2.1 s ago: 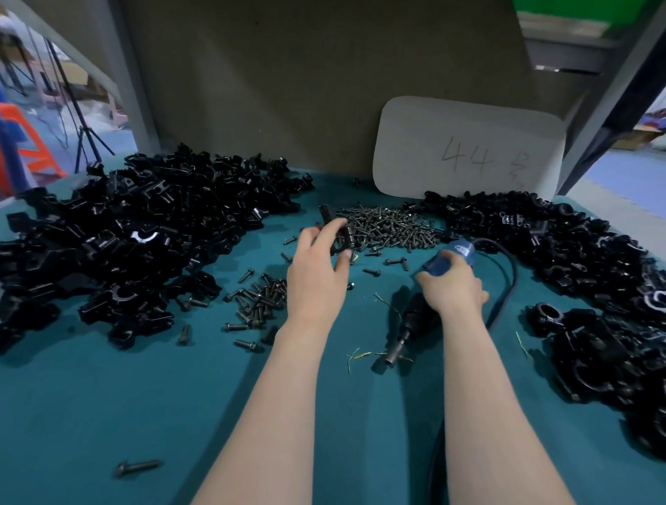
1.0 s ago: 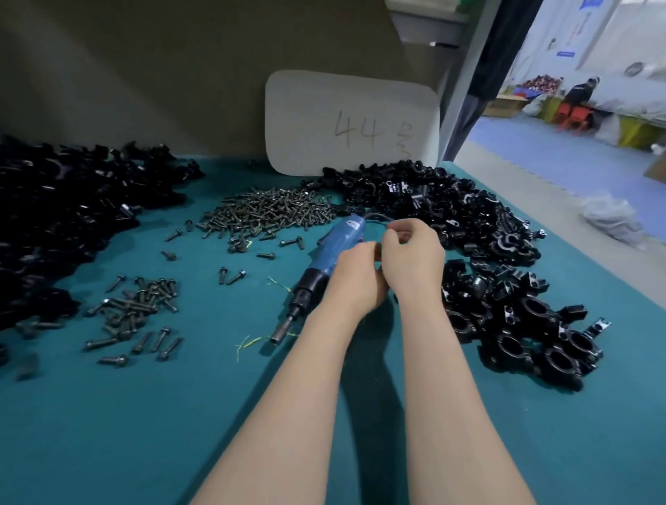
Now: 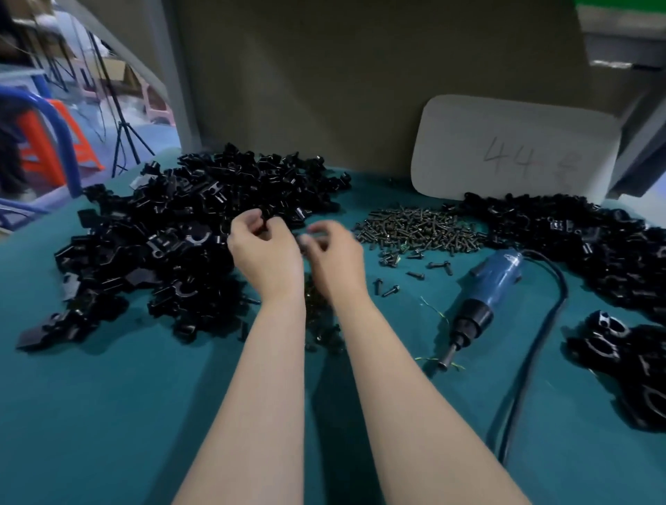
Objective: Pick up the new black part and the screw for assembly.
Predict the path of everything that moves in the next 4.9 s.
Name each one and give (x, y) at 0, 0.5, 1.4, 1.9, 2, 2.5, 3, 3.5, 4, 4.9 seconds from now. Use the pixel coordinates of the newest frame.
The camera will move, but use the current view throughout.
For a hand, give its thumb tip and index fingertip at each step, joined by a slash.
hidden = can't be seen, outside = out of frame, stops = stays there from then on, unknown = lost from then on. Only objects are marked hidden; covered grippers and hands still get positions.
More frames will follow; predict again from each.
black clamp body: (264, 228) (484, 218) (529, 250) (431, 260) (438, 267) (420, 256) (385, 245) (382, 246) (389, 247) (404, 256)
black half-ring clamp cap: hidden (570, 246) (534, 279) (515, 297) (511, 300) (480, 250) (415, 241) (405, 248) (408, 244) (416, 250)
left hand: (266, 217)/(259, 208) (496, 222)/(503, 229) (531, 234)/(543, 236) (429, 235)/(441, 246) (442, 244)/(442, 251) (420, 257)/(413, 237) (390, 247)/(380, 221) (390, 245)/(378, 218) (390, 251)/(394, 240) (421, 258)/(404, 232)
right hand: (305, 235)/(303, 229) (563, 248)/(567, 229) (584, 268)/(576, 257) (520, 305)/(515, 302) (524, 313)/(519, 303) (479, 251)/(480, 229) (416, 250)/(419, 231) (402, 254)/(409, 236) (406, 255)/(410, 233) (414, 247)/(428, 248)

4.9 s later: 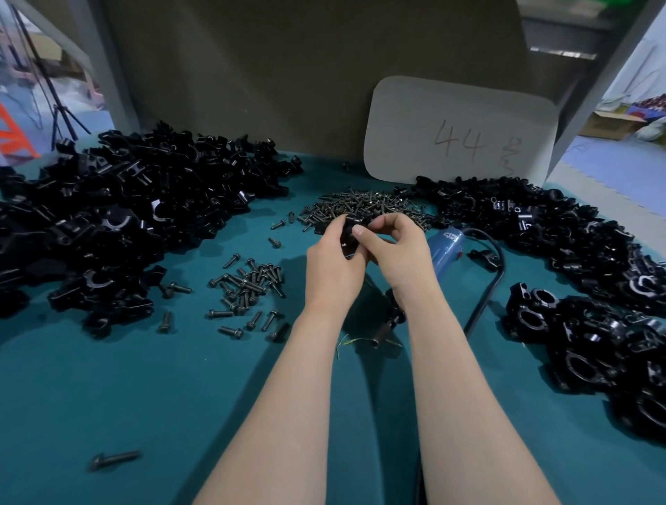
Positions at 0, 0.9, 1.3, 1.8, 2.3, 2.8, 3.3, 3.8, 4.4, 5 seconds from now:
right hand: (354, 226)/(367, 227) (350, 228)/(368, 222) (350, 227)/(363, 210) (350, 224)/(364, 209) (352, 226)/(364, 210) (353, 225)/(365, 211) (351, 227)/(365, 212) (350, 227)/(364, 212) (350, 226)/(364, 214) (348, 229)/(363, 220)

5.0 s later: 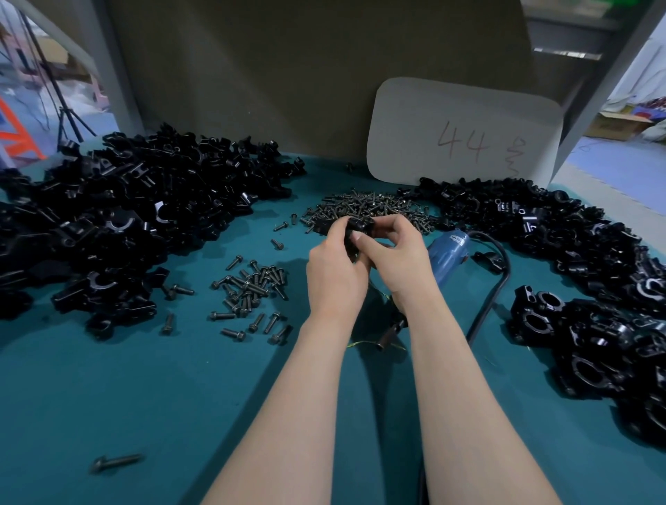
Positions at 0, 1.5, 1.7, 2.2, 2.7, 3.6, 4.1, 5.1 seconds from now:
black clamp body: (350, 236) (336, 231) (337, 231) (335, 233) (335, 233) (258, 217) (328, 243) (330, 243)
black half-ring clamp cap: (361, 225) (353, 223) (353, 224) (350, 224) (351, 225) (343, 236) (340, 241) (340, 241)
left hand: (360, 243)/(347, 213) (359, 234)/(357, 218) (361, 231)/(356, 216) (357, 234)/(352, 218) (358, 231)/(354, 218) (280, 203)/(279, 211) (353, 234)/(336, 242) (348, 234)/(340, 241)
right hand: (351, 231)/(366, 222) (338, 235)/(354, 221) (338, 235)/(355, 220) (335, 236)/(352, 221) (337, 236)/(353, 222) (291, 235)/(287, 242) (356, 228)/(351, 228) (348, 219)/(348, 223)

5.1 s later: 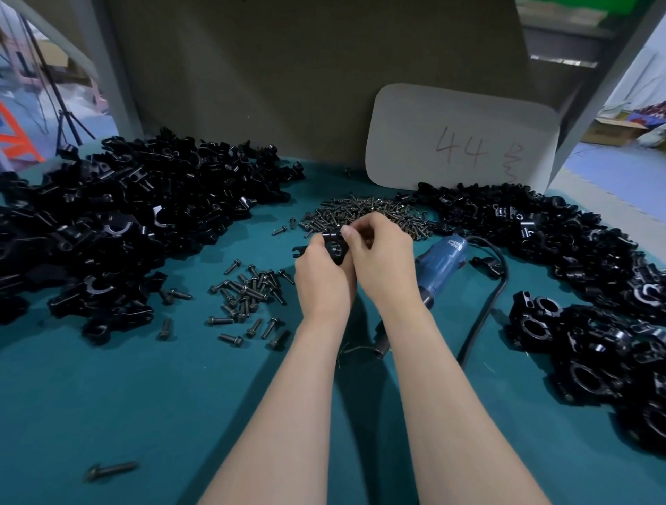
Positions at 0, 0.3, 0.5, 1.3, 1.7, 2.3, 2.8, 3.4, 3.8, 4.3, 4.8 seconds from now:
black clamp body: (328, 248) (324, 248) (325, 247) (324, 247) (329, 240) (300, 240) (305, 240) (318, 240) stops
black half-ring clamp cap: (338, 246) (333, 246) (335, 245) (334, 245) (341, 239) (311, 247) (318, 248) hidden hidden hidden hidden
dark metal screw: hidden hidden hidden hidden hidden hidden (357, 249) (343, 244) (347, 241) (343, 244) (348, 242)
left hand: (346, 238)/(338, 246) (341, 241)/(331, 245) (343, 239)/(332, 247) (339, 241)/(327, 243) (342, 241)/(334, 236) (314, 229)/(308, 232) (322, 227)/(305, 232) (339, 228)/(336, 232) (338, 229)/(339, 232) (332, 225)/(335, 233) (336, 221)/(341, 228)
right hand: (346, 224)/(347, 228) (341, 236)/(341, 229) (344, 227)/(344, 229) (342, 235)/(344, 235) (347, 229)/(355, 255) (333, 273)/(335, 265) (358, 249)/(355, 250) (349, 241)/(343, 239) (353, 239)/(343, 235) (343, 232)/(342, 246) (350, 223)/(355, 255)

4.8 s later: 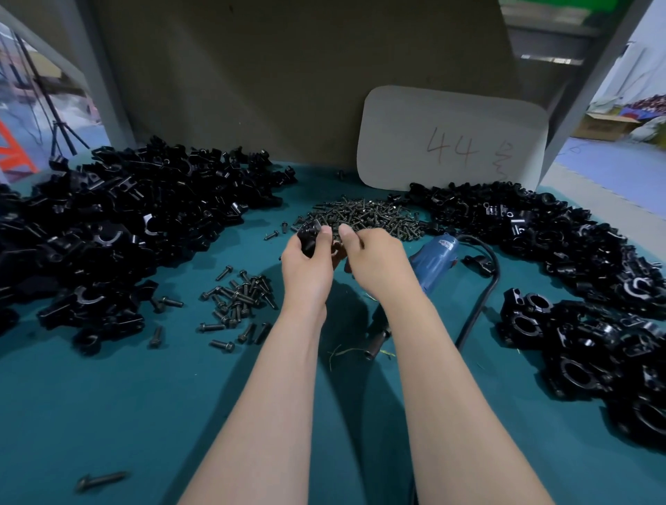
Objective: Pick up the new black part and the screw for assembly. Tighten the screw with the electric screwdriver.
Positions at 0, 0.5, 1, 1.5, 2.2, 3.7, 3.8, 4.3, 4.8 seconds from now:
blue electric screwdriver: (428, 271) (428, 271) (428, 271) (428, 271) (418, 281) (453, 244) (452, 243) (453, 235) (449, 235)
left hand: (325, 224)/(331, 232) (326, 228)/(332, 238) (324, 228)/(329, 238) (323, 230)/(326, 241) (319, 229)/(318, 235) (325, 248)/(312, 256) stops
right hand: (340, 226)/(345, 258) (335, 237)/(343, 262) (334, 237)/(339, 256) (336, 244)/(335, 250) (400, 268)/(430, 266) (487, 209)/(471, 221) (486, 209)/(473, 223) (479, 207)/(470, 221) (474, 209)/(465, 220)

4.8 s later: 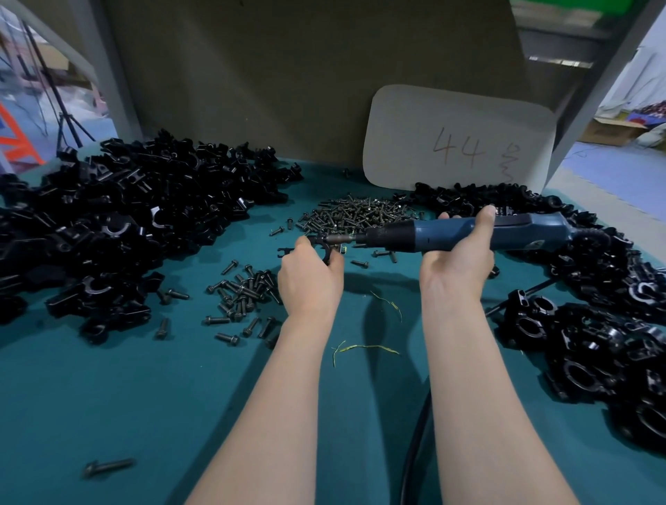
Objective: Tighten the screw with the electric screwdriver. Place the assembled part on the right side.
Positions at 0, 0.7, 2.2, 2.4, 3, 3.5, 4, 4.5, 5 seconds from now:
blue electric screwdriver: (456, 234) (453, 228) (462, 212) (455, 205) (449, 198) (448, 199) (477, 196) (464, 243) (425, 280)
black clamp body: (314, 250) (313, 249) (300, 242) (295, 243) (292, 244) (292, 244) (306, 248) (303, 223) (366, 251)
black half-ring clamp cap: (325, 252) (324, 251) hidden hidden hidden hidden hidden hidden (375, 255)
left hand: (329, 248)/(314, 254) (328, 245)/(310, 250) (313, 228)/(308, 231) (308, 229)/(312, 238) (303, 232)/(307, 240) (302, 230)/(305, 237) (324, 237)/(318, 234) (317, 220)/(323, 200) (350, 243)/(383, 222)
right hand: (481, 209)/(472, 220) (479, 202)/(470, 209) (478, 186)/(475, 192) (464, 181)/(469, 186) (450, 177)/(469, 181) (450, 178)/(465, 180) (491, 167)/(471, 165) (454, 212)/(495, 208) (416, 259)/(438, 248)

